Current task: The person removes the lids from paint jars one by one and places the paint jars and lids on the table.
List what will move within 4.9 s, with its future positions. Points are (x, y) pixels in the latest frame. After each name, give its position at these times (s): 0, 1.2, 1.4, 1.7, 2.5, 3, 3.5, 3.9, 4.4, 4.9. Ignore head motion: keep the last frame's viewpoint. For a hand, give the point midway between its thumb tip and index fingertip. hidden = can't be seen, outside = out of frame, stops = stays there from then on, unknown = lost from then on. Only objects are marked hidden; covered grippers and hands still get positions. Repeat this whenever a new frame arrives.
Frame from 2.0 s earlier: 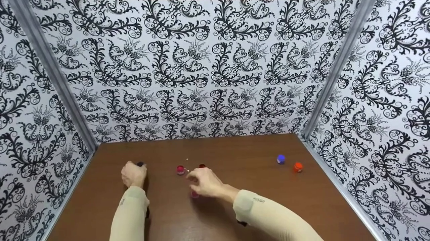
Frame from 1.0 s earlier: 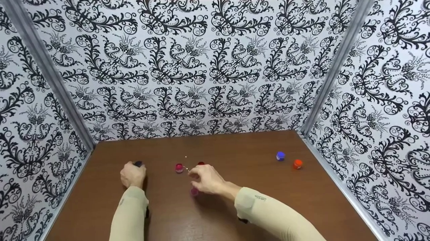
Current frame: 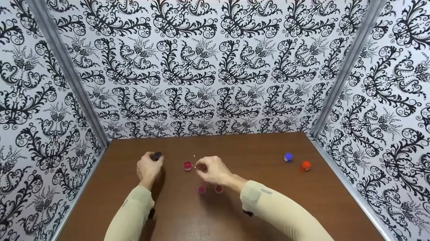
black paint jar: (156, 157) (186, 154) (190, 155) (196, 158) (202, 162) (205, 164) stops
black jar lid: (157, 155) (187, 152) (191, 153) (198, 155) (204, 159) (207, 161) stops
left hand: (159, 157) (190, 156) (194, 157) (199, 160) (205, 165) (208, 167) (212, 171) stops
right hand: (197, 172) (198, 160) (197, 159) (199, 158) (203, 161) (204, 165) (207, 168) stops

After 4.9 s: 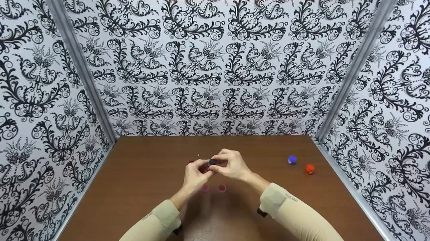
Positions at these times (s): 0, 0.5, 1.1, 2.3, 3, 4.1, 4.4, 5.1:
black paint jar: (211, 165) (213, 164) (212, 162) (215, 164) (216, 163) (219, 165) (221, 166) (223, 164)
black jar lid: (212, 162) (214, 161) (214, 160) (217, 162) (217, 160) (221, 162) (222, 163) (225, 161)
left hand: (216, 168) (218, 167) (218, 166) (221, 168) (220, 167) (224, 169) (224, 169) (228, 169)
right hand: (211, 166) (213, 165) (215, 163) (217, 165) (217, 163) (220, 166) (221, 166) (224, 165)

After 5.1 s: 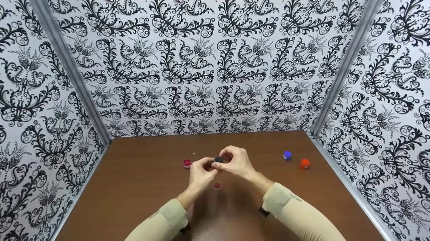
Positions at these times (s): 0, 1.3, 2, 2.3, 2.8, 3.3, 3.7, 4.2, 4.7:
black jar lid: (219, 159) (218, 159) (220, 161) (220, 162) (220, 160) (220, 159) (222, 158) (229, 159) (234, 163)
right hand: (218, 163) (218, 164) (219, 165) (218, 163) (220, 163) (221, 163) (222, 161) (228, 162) (234, 166)

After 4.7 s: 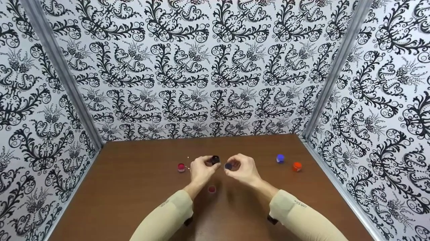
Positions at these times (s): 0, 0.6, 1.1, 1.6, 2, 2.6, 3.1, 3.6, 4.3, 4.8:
black paint jar: (215, 160) (218, 159) (218, 159) (220, 161) (224, 164) stops
black jar lid: (228, 166) (229, 175) (228, 182) (227, 184) stops
left hand: (219, 162) (222, 161) (223, 162) (223, 163) (226, 167) (225, 169) (225, 168) (229, 169) (243, 180) (248, 183)
right hand: (228, 169) (229, 178) (228, 186) (228, 189) (230, 190) (229, 192) (229, 193) (237, 174) (269, 170) (289, 169)

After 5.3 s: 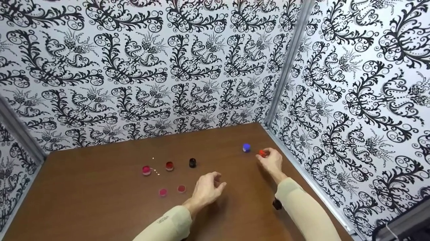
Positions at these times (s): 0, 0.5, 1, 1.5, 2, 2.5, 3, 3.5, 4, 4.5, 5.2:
paint jar with orange lid: (263, 153) (263, 153) (262, 153) (262, 153) (261, 153) (258, 151) (253, 151) (245, 151) (238, 153) (230, 157) (219, 167)
left hand: (225, 183) (231, 185) (234, 185) (232, 181) (233, 182) (235, 176) (234, 170) (232, 162) (232, 159) (226, 161) (221, 168)
right hand: (261, 155) (265, 156) (263, 157) (262, 157) (261, 157) (259, 155) (253, 154) (244, 155) (237, 157) (230, 162) (219, 173)

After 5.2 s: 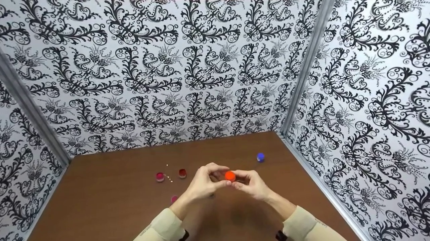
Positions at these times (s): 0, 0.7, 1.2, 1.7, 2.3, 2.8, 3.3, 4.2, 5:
paint jar with orange lid: (230, 177) (226, 179) (221, 175) (220, 176) stops
left hand: (232, 178) (230, 181) (226, 176) (223, 175) stops
right hand: (230, 183) (226, 185) (221, 179) stops

